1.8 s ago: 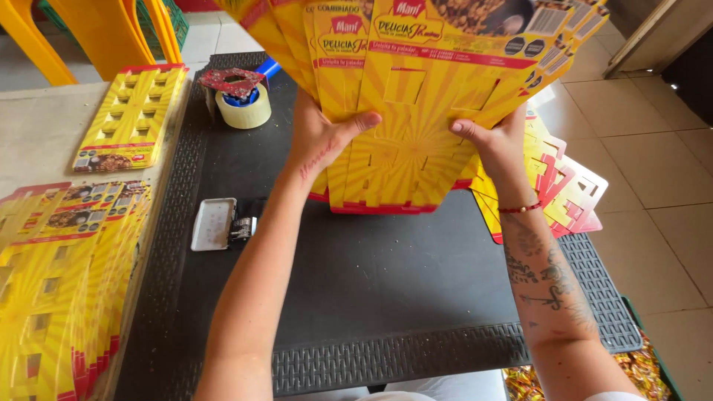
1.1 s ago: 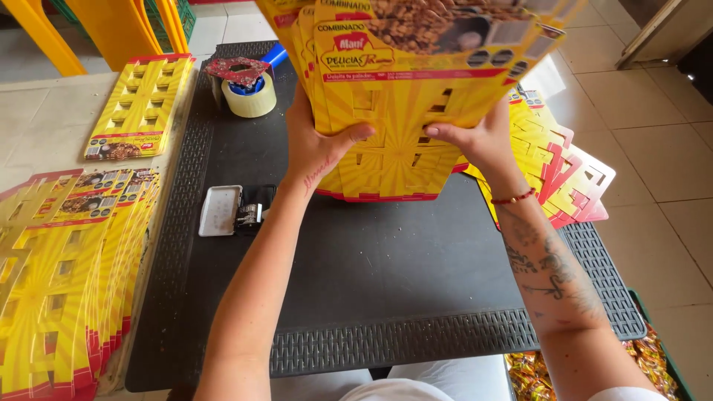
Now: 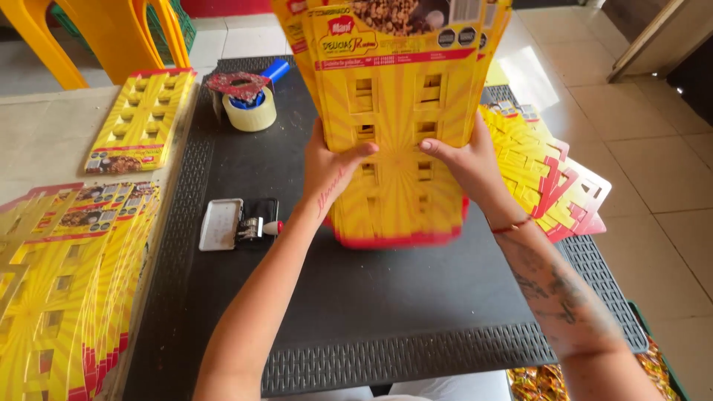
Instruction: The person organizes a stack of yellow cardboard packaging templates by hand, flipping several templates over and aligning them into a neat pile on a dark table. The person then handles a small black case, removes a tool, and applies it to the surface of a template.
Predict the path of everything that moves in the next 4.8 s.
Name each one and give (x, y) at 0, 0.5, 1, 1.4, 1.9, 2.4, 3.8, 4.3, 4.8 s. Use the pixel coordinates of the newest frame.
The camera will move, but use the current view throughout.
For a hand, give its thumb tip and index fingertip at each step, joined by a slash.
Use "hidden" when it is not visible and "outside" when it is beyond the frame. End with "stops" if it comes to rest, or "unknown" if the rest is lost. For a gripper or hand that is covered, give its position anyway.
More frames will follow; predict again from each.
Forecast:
thick stack of yellow cardboard templates: (398, 123) (391, 232) (387, 230) (386, 227) (385, 227) (387, 241) (389, 233) (390, 227) (386, 200)
left hand: (387, 142)/(346, 112) (346, 182)/(341, 201) (328, 276)/(321, 234) (290, 158)/(299, 148) (294, 114)/(315, 112) (300, 126)/(317, 124) (326, 192)/(327, 174) (337, 196)/(323, 179) (305, 181)/(291, 148)
right hand: (411, 144)/(440, 107) (425, 200)/(436, 198) (454, 255)/(447, 206) (433, 152)/(423, 136) (397, 91)/(388, 84) (432, 96)/(415, 94) (438, 160)/(428, 147) (411, 159)/(425, 128) (413, 162)/(413, 137)

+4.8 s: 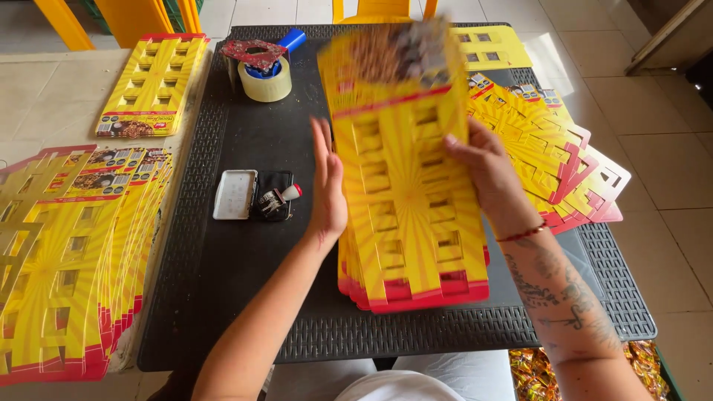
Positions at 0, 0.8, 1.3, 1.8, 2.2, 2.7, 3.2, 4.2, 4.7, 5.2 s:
thick stack of yellow cardboard templates: (408, 178) (432, 130) (421, 141) (403, 196) (400, 201) (400, 194) (420, 139) (417, 150) (409, 200) (410, 206)
left hand: (331, 152)/(315, 119) (370, 177)/(368, 139) (355, 151)/(366, 134) (373, 185)/(357, 177) (378, 198)/(342, 183) (370, 189)/(340, 167) (335, 147)/(340, 90) (377, 171)/(358, 141) (388, 197)/(364, 199) (365, 233)/(342, 194)
right hand: (441, 139)/(441, 114) (495, 145)/(533, 105) (478, 139)/(497, 100) (418, 187)/(425, 168) (427, 205)/(451, 178) (413, 173)/(433, 164) (457, 146)/(505, 83) (451, 165)/(464, 142) (446, 195)/(458, 198) (463, 208)/(478, 180)

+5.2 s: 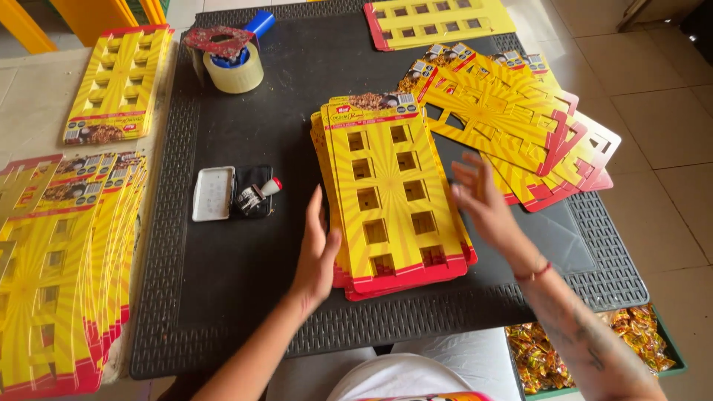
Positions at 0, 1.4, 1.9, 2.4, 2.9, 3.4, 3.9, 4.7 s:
thick stack of yellow cardboard templates: (391, 192) (391, 183) (390, 184) (407, 175) (417, 179) (419, 179) (428, 180) (423, 175)
left hand: (340, 226)/(318, 186) (315, 231)/(317, 195) (309, 221)/(312, 195) (328, 159)/(340, 157) (387, 270)/(359, 255) (346, 196)/(290, 127) (344, 193)/(295, 130) (343, 191)/(297, 131)
right hand: (446, 190)/(459, 160) (450, 144)/(446, 146) (406, 145)/(425, 160) (413, 160)/(430, 123) (421, 187)/(393, 125) (419, 211)/(421, 119) (610, 190)/(559, 148) (474, 178)/(518, 129)

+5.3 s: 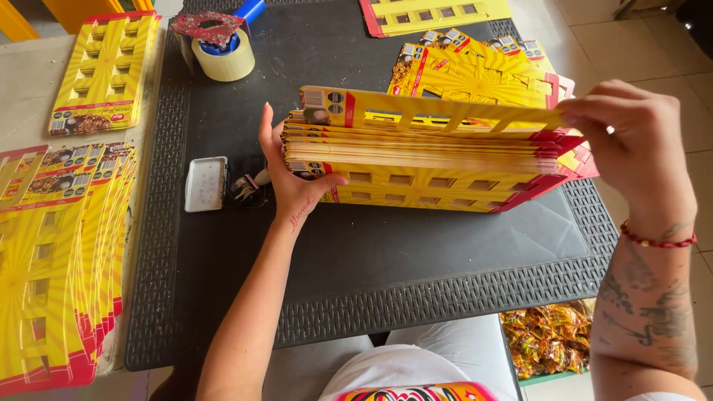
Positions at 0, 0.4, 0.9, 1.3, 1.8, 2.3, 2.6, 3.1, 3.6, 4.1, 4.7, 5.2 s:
thick stack of yellow cardboard templates: (421, 165) (413, 161) (425, 163) (421, 152) (413, 160) (415, 167) (413, 167) (413, 171) (413, 167) (412, 161) (408, 165) (403, 130)
single yellow cardboard template: (401, 119) (401, 119) (401, 119) (401, 119) (401, 119) (401, 119) (401, 119) (424, 108) (426, 76) hidden hidden hidden
left hand: (341, 179)/(265, 109) (342, 183)/(275, 111) (364, 163)/(344, 116) (333, 165)/(274, 91) (341, 171)/(304, 115) (336, 186)/(299, 131) (332, 181)/(302, 134) (330, 181)/(299, 134) (329, 179)/(303, 133) (338, 176)/(278, 113) (334, 176)/(299, 120) (335, 151)/(306, 110)
right hand: (558, 118)/(546, 120) (416, 203)/(440, 101) (451, 181)/(477, 94) (587, 170)/(561, 93) (484, 190)/(514, 135) (567, 203)/(509, 133) (550, 120)/(520, 105) (497, 128)/(493, 126) (529, 81)/(525, 94) (590, 121)/(504, 112) (521, 222)/(515, 141) (470, 124)/(483, 107)

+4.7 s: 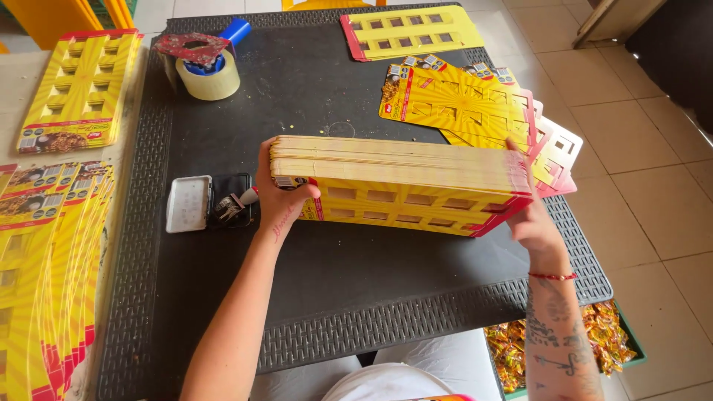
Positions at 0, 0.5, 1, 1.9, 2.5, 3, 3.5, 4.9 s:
thick stack of yellow cardboard templates: (399, 184) (394, 150) (332, 88) (316, 88) (314, 68) stops
thin bunch of yellow cardboard templates: (468, 109) (468, 109) (468, 109) (468, 109) (468, 109) (548, 55) (476, 176) (421, 191)
left hand: (326, 194)/(291, 140) (326, 170)/(297, 130) (267, 98)/(284, 137) (320, 100)/(317, 136) (318, 108)/(312, 141) (383, 193)/(366, 161) (358, 203)/(323, 171) (330, 197)/(306, 173)
right hand: (505, 236)/(496, 160) (455, 144)/(466, 127) (362, 3)/(378, 36) (343, 43)/(363, 44) (497, 100)/(523, 85) (581, 49)/(605, 43) (573, 125)/(589, 128) (544, 196)/(569, 181)

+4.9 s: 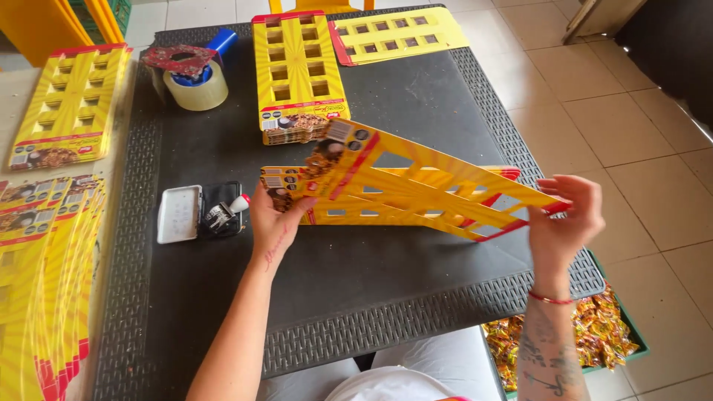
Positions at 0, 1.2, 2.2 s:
thin bunch of yellow cardboard templates: (407, 192) (409, 208) (411, 191)
left hand: (320, 201)/(295, 178) (337, 203)/(281, 197) (326, 243)/(341, 212)
right hand: (532, 191)/(555, 176) (497, 194)/(505, 188) (501, 117)/(508, 129)

